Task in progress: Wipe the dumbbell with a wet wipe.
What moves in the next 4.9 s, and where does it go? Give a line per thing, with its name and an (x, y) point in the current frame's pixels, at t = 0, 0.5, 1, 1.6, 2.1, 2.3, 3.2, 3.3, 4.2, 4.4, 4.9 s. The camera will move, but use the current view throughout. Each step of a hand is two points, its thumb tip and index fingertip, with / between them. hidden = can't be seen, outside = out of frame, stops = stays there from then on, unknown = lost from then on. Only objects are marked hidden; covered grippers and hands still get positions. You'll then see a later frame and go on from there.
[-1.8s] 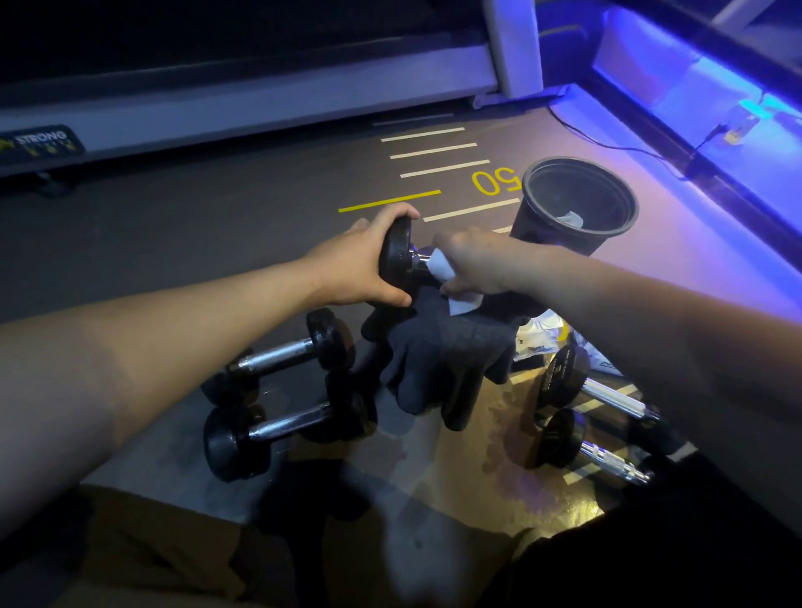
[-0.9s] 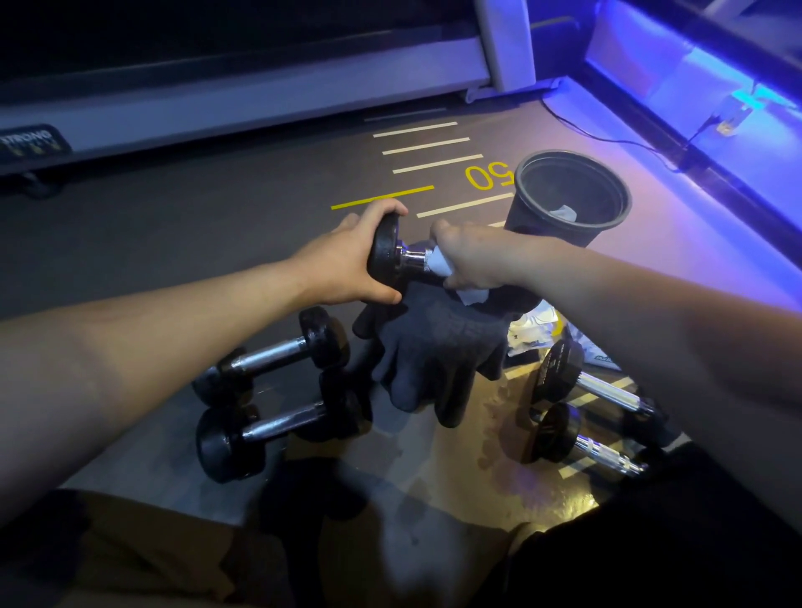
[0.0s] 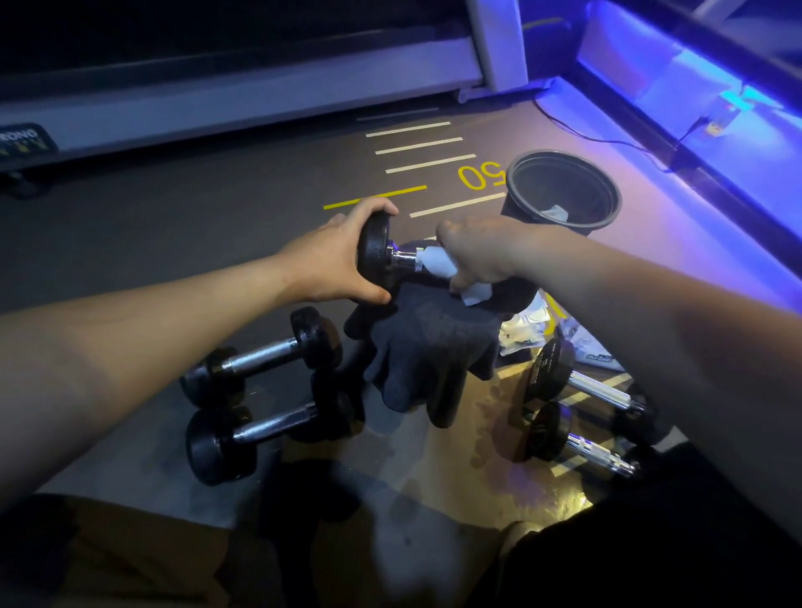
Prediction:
white wet wipe: (445, 267) (435, 266) (440, 264) (479, 267) (473, 276) (465, 265) (468, 265) (463, 266) (400, 256) (412, 260) (478, 261)
left hand: (393, 304)/(395, 215) (389, 303)/(390, 217) (398, 303)/(395, 215) (390, 293)/(388, 209) (389, 290)/(388, 210) (388, 285)/(387, 205) (385, 296)/(388, 209) (384, 294)/(385, 209) (386, 293)/(387, 211) (387, 294)/(388, 212) (391, 299)/(391, 212)
right hand: (454, 295)/(453, 247) (429, 292)/(428, 236) (434, 290)/(433, 236) (480, 288)/(482, 260) (478, 292)/(489, 273) (473, 278)/(494, 256) (467, 288)/(496, 263) (461, 285)/(491, 264) (395, 277)/(414, 261) (413, 278)/(437, 260) (483, 281)/(484, 241)

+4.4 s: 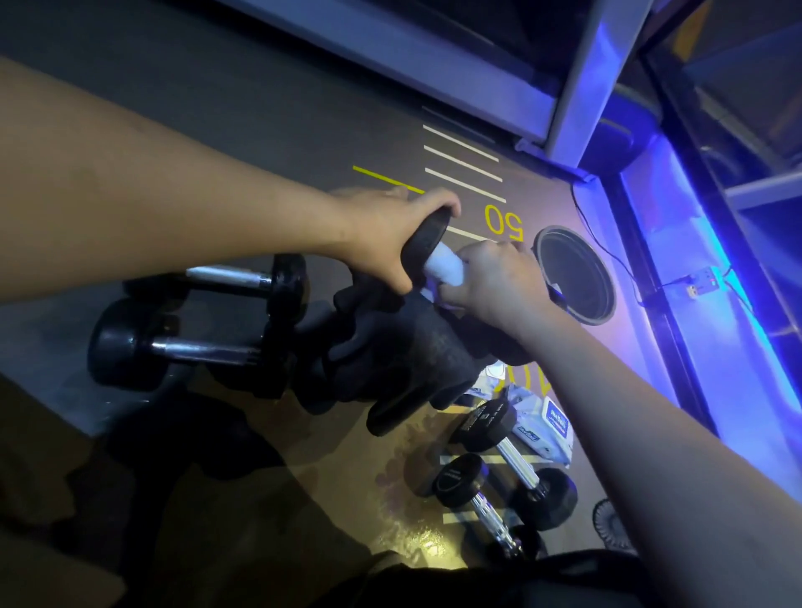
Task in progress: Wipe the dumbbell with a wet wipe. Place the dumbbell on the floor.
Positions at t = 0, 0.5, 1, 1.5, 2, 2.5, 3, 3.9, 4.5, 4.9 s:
black dumbbell with ringed chrome handle: (470, 283) (475, 282) (476, 285) (490, 288) (677, 368) (577, 478) (549, 505) (559, 513) (547, 502) (547, 502)
white wet wipe: (442, 267) (498, 300) (507, 302) (521, 307) (703, 395) (598, 503) (571, 529) (583, 514) (603, 390) (507, 257)
left hand: (409, 287)/(450, 210) (409, 294)/(452, 211) (441, 267)/(465, 206) (441, 263)/(474, 220) (616, 343)/(674, 287) (551, 463)/(583, 425) (527, 489)/(553, 453) (532, 475)/(556, 435) (514, 361)/(560, 308) (366, 212)/(411, 136)
right hand: (434, 284)/(466, 279) (494, 321)/(510, 286) (510, 331)/(522, 284) (521, 339)/(535, 293) (678, 424)/(716, 384) (587, 524)/(611, 495) (562, 545)/(581, 521) (582, 532)/(594, 510) (589, 396)/(603, 388) (503, 259)/(509, 248)

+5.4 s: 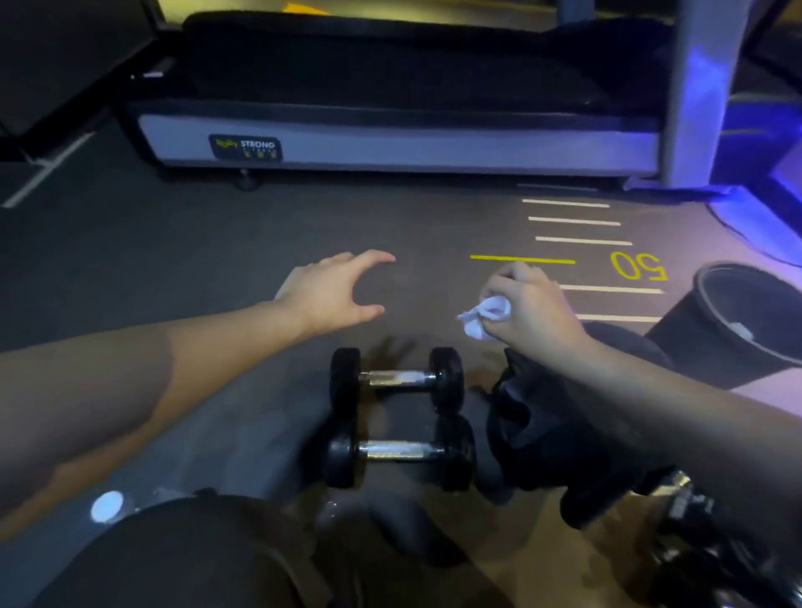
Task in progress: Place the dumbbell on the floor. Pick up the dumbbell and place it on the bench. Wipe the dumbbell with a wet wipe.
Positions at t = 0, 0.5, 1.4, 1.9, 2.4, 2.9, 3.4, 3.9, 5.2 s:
white wet wipe: (485, 315) (430, 362) (433, 382) (432, 318) (697, 278) outside (740, 378) (740, 375) (649, 336)
black dumbbell with knurled chrome handle: (396, 379) (398, 389) (402, 396) (395, 325) (546, 251) (606, 311) (567, 332) (583, 335) (606, 330)
left hand: (384, 305)/(392, 254) (366, 365)/(366, 322) (365, 382)/(362, 341) (353, 319)/(353, 273) (549, 255)/(561, 174) (680, 330)/(696, 257) (615, 332)/(623, 269) (613, 366)/(607, 272) (598, 361)/(605, 268)
right hand: (487, 319)/(484, 309) (428, 362)/(432, 360) (434, 379)/(437, 348) (431, 314)/(441, 278) (685, 289)/(733, 204) outside (740, 377)/(761, 320) (731, 377)/(763, 318) (642, 330)/(665, 302)

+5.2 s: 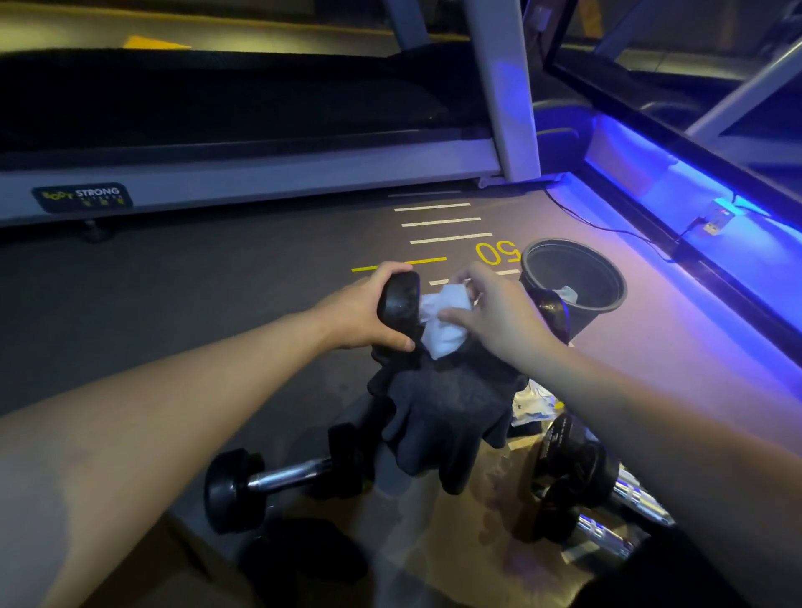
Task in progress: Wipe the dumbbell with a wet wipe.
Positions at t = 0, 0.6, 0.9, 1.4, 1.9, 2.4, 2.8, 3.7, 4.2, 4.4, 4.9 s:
white wet wipe: (445, 317) (431, 303) (431, 302) (428, 308) (431, 315) (425, 313) (425, 321) (422, 324) (430, 320) stops
left hand: (413, 346)/(410, 267) (410, 349)/(408, 268) (409, 350)/(408, 269) (410, 350)/(408, 269) (410, 352)/(408, 270) (408, 355)/(408, 272) (409, 352)/(408, 271) (407, 366)/(408, 280) stops
right hand: (439, 313)/(451, 287) (429, 330)/(428, 296) (433, 326)/(432, 281) (434, 323)/(435, 293) (417, 333)/(417, 299) (419, 336)/(428, 329) (428, 330)/(424, 306) (421, 331)/(424, 315) (428, 333)/(430, 302) (421, 331)/(429, 327) (416, 332)/(430, 314)

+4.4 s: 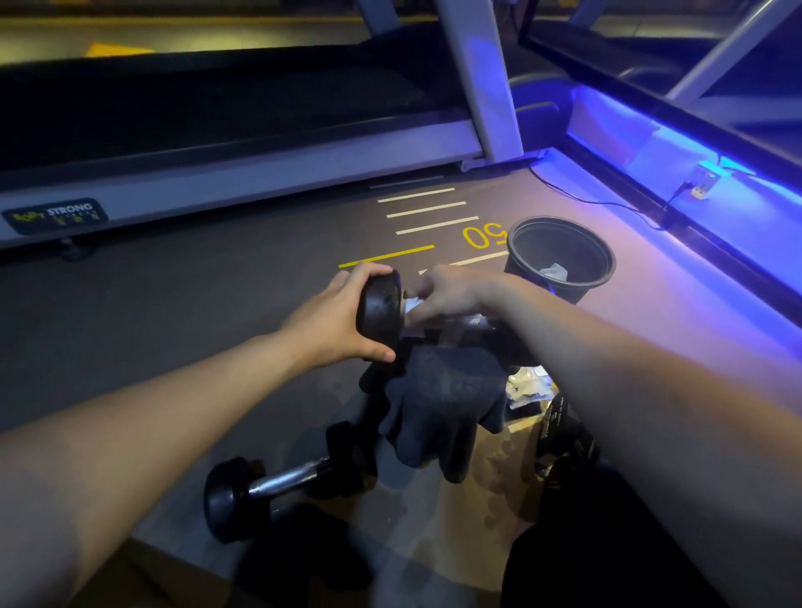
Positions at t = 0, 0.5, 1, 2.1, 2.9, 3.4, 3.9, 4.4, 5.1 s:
white wet wipe: (412, 305) (413, 311) (413, 312) (410, 315) (409, 313) (416, 315) (449, 317) (435, 313) (447, 314)
right hand: (406, 323)/(415, 318) (402, 325)/(415, 305) (403, 326)/(421, 322) (410, 337)/(418, 322) (414, 340)/(420, 338) (421, 328)/(426, 311) (454, 327)/(457, 308) (433, 328)/(440, 310) (452, 334)/(450, 319)

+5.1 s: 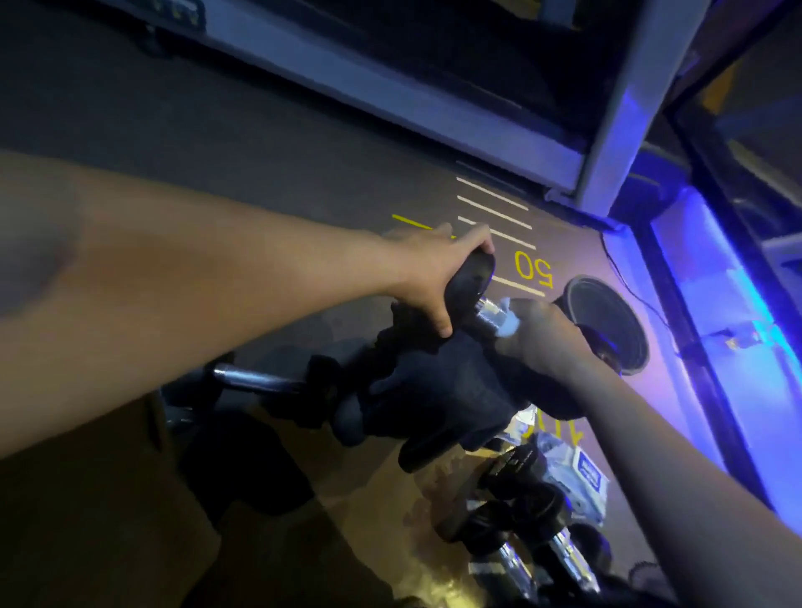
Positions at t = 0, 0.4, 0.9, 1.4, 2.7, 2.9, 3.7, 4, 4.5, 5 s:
white wet wipe: (504, 321) (497, 312) (493, 313) (524, 344) (523, 357) (521, 356) (528, 332) (536, 299) (560, 335) (543, 359)
right hand: (497, 341)/(504, 327) (480, 333)/(493, 323) (487, 337)/(497, 317) (505, 372)/(536, 340) (550, 338)/(532, 352) (550, 339)/(534, 351) (543, 329)/(522, 325) (572, 309)/(553, 301) (608, 336)/(592, 324) (545, 353)/(562, 334)

